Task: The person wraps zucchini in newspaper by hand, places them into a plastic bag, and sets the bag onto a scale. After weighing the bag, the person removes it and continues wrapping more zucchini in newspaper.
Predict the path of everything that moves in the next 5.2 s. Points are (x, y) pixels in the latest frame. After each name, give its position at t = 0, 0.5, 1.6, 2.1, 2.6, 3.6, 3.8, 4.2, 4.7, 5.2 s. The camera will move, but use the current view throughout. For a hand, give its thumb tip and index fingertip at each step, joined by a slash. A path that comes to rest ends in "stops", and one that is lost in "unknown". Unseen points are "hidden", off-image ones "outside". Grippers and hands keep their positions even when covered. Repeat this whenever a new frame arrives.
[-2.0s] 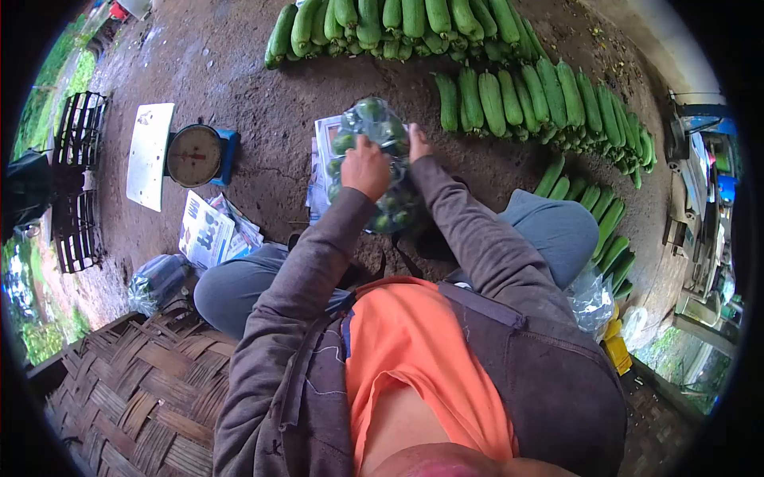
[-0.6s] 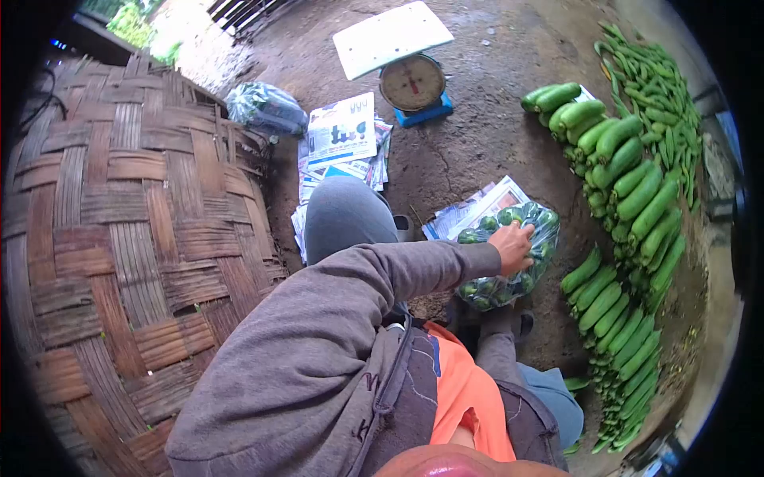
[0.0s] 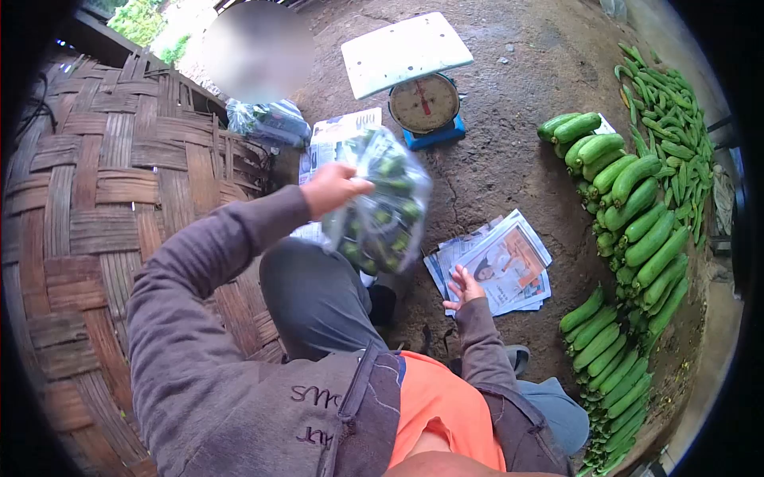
plastic bag of wrapped zucchini: (376, 200) (287, 110) (330, 108) (310, 109) stops
clear plastic bag: outside outside outside (499, 472) (651, 395) (530, 344) (545, 339) (539, 317) (561, 274) (539, 254)
left hand: (369, 188)/(356, 194) (257, 79)/(254, 80) (327, 119)/(323, 106) (511, 166)/(535, 146) (658, 397)/(656, 406) (583, 307)/(610, 253) (580, 251)/(574, 252) (601, 251)/(606, 249) (638, 286)/(626, 277) (608, 267)/(605, 276)
right hand: (464, 266)/(457, 266) (453, 278)/(451, 276) outside (512, 456)/(511, 459) outside/(649, 470) (567, 354)/(599, 296) (588, 347)/(602, 316) (592, 336)/(590, 321) (634, 285)/(629, 275) (610, 278)/(613, 272)

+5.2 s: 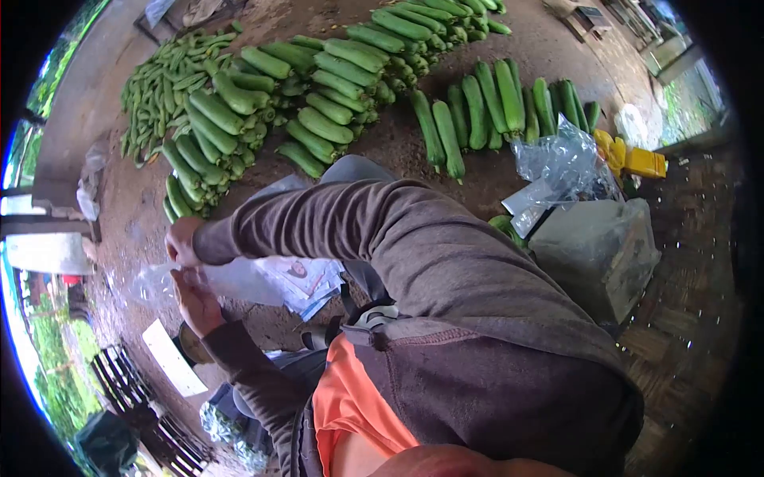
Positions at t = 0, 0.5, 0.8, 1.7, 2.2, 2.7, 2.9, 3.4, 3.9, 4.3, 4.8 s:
clear plastic bag: (221, 280) (201, 251) (225, 262) (186, 274) (213, 317) (211, 289) (221, 282) (222, 285) (226, 282) (221, 275) (184, 284)
long light green zucchini: (448, 140) (448, 140) (448, 140) (448, 140) (447, 132) (465, 121) (524, 99) (530, 105) (530, 105) hidden hidden
long green zucchini: (427, 128) (427, 128) (427, 128) (427, 128) (427, 128) (427, 128) (427, 128) (427, 117) (439, 124) (456, 119) hidden
left hand: (171, 274)/(180, 265) (153, 296)/(156, 285) (196, 267)/(180, 265) (192, 334)/(187, 325) (181, 383)/(185, 383) (155, 334)/(159, 332) (164, 325)/(169, 323) (160, 327)/(168, 319) (164, 325)/(171, 317) (164, 311)/(174, 301) (153, 333)/(152, 322)
right hand: (180, 260)/(178, 257) (191, 180)/(180, 166) (172, 232)/(171, 232) (188, 236)/(191, 227) (439, 138)/(458, 135) (477, 157)/(481, 151) (520, 131)/(526, 130) (422, 137)/(438, 121) (442, 130)/(450, 136) (510, 110)/(518, 103) (250, 197)/(243, 183)

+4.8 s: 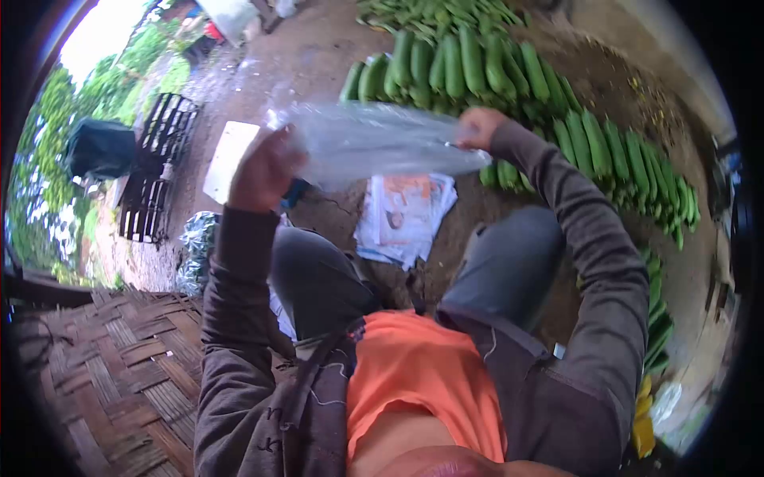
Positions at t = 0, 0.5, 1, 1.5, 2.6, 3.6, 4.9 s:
clear plastic bag: (376, 143) (398, 136) (348, 148) (311, 203) (324, 174) stops
left hand: (281, 135)/(288, 127) (298, 188)/(311, 176) (272, 185)/(273, 181) (260, 201)/(266, 197) (298, 211)/(295, 201) (366, 226)/(365, 204) (376, 247)/(388, 241)
right hand: (459, 148)/(462, 133) (463, 73)/(448, 78) (397, 104)/(387, 86) (316, 211)/(295, 176) (272, 183)/(254, 172) (299, 146)/(284, 118) (344, 86)/(338, 76)

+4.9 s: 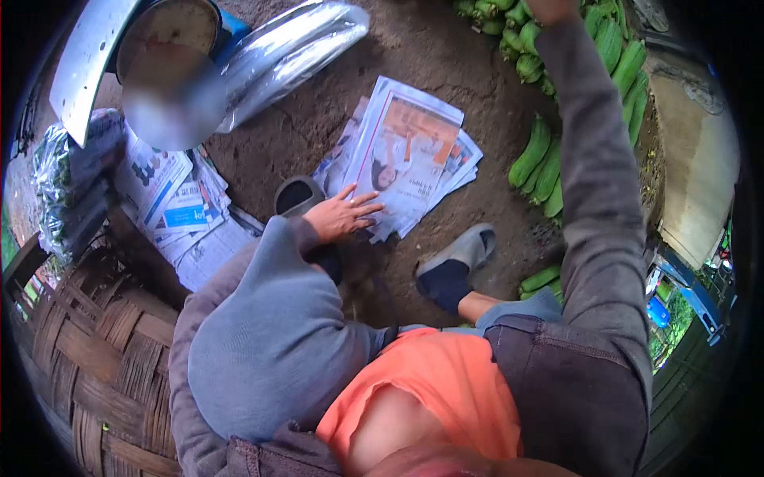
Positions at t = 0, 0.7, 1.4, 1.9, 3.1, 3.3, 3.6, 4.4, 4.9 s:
green zucchini: hidden (404, 149) (404, 162) (411, 152) (333, 151) (303, 137) (275, 137) (248, 112) (271, 121)
newspaper sheet with orange picture: (406, 149) (406, 149) (424, 153) (429, 144) (331, 154) (294, 140) (267, 140) (246, 112) (270, 120)
left hand: (353, 225)/(373, 218) (349, 197)/(362, 181) (365, 198)/(371, 182) (386, 145)/(387, 139) (333, 140)/(335, 131) (301, 131)/(305, 125) (226, 134)/(196, 127) (233, 132)/(223, 123) (277, 186)/(273, 157)
right hand: outside (401, 161)/(403, 135) (407, 203)/(411, 200) (407, 203)/(410, 197) (348, 143)/(356, 126) (309, 160)/(317, 126) (287, 164)/(292, 125) (246, 134)/(257, 101) outside

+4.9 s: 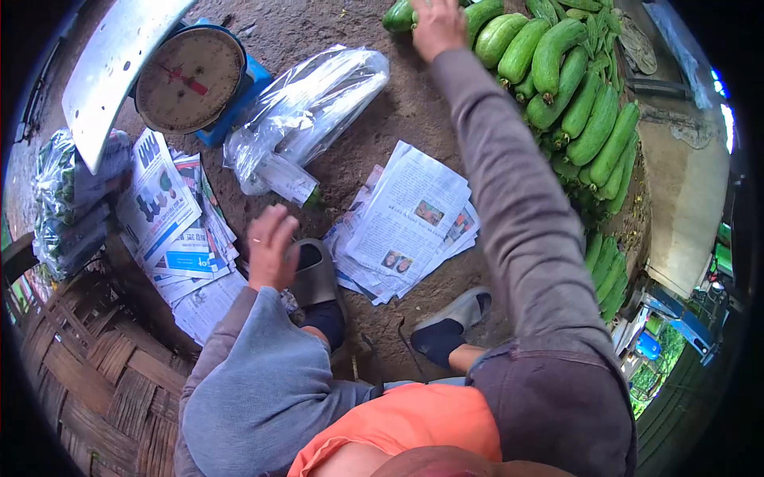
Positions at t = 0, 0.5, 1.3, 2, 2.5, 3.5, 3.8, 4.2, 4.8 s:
green zucchini: (439, 14) (511, 7) (411, 233) (418, 230) (409, 221) (323, 178) (312, 162) (316, 161) (324, 166)
printed newspaper sheet: (408, 217) (408, 217) (408, 217) (429, 218) (423, 206) (322, 178) (312, 163) (315, 161) (324, 166)
left hand: (292, 249)/(292, 221) (347, 276)/(359, 266) (355, 259)/(364, 249) (380, 250)/(389, 239) (383, 224)/(375, 218) (263, 154)/(255, 131) (263, 166)/(270, 151) (268, 196)/(249, 187) (247, 195)/(247, 179)
right hand: (417, 19)/(409, 1) (504, 7)/outside (396, 252)/(399, 233) (415, 270)/(427, 264) (408, 240)/(418, 224) (328, 199)/(335, 167) (309, 166)/(318, 141) (281, 194)/(275, 164) (282, 199)/(283, 167)

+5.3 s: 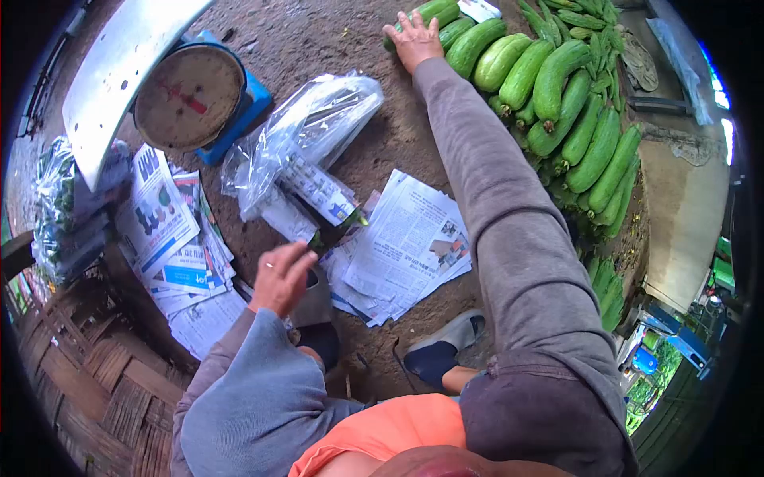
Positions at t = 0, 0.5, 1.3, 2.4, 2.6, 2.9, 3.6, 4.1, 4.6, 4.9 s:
clear plastic bag: (304, 134) (304, 134) (304, 134) (304, 134) (304, 134) (304, 134) (304, 134) (304, 134) (320, 121) (313, 122)
thick green zucchini: (423, 20) (496, 65) (420, 271) (424, 271) (424, 261) (419, 237) (399, 251) (354, 251) (319, 166) (333, 162)
printed newspaper sheet: (403, 238) (403, 238) (403, 238) (426, 246) (427, 242) (419, 228) (392, 264) (354, 246) (321, 163) (335, 159)
left hand: (299, 273)/(309, 256) (344, 295)/(359, 282) (348, 288)/(370, 268) (385, 253)/(386, 248) (387, 249)/(384, 243) (383, 269)/(380, 260) (402, 279)/(398, 242) (364, 268)/(377, 227) (269, 143)/(264, 127) (281, 151)/(285, 132)
right hand: (401, 35)/(388, 23) (527, 64)/(548, 53) (377, 268)/(381, 245) (392, 307)/(387, 299) (398, 272)/(397, 257) (408, 245)/(418, 222) (405, 268)/(421, 233) (376, 267)/(377, 192) (338, 190)/(348, 154) (335, 174)/(353, 140)

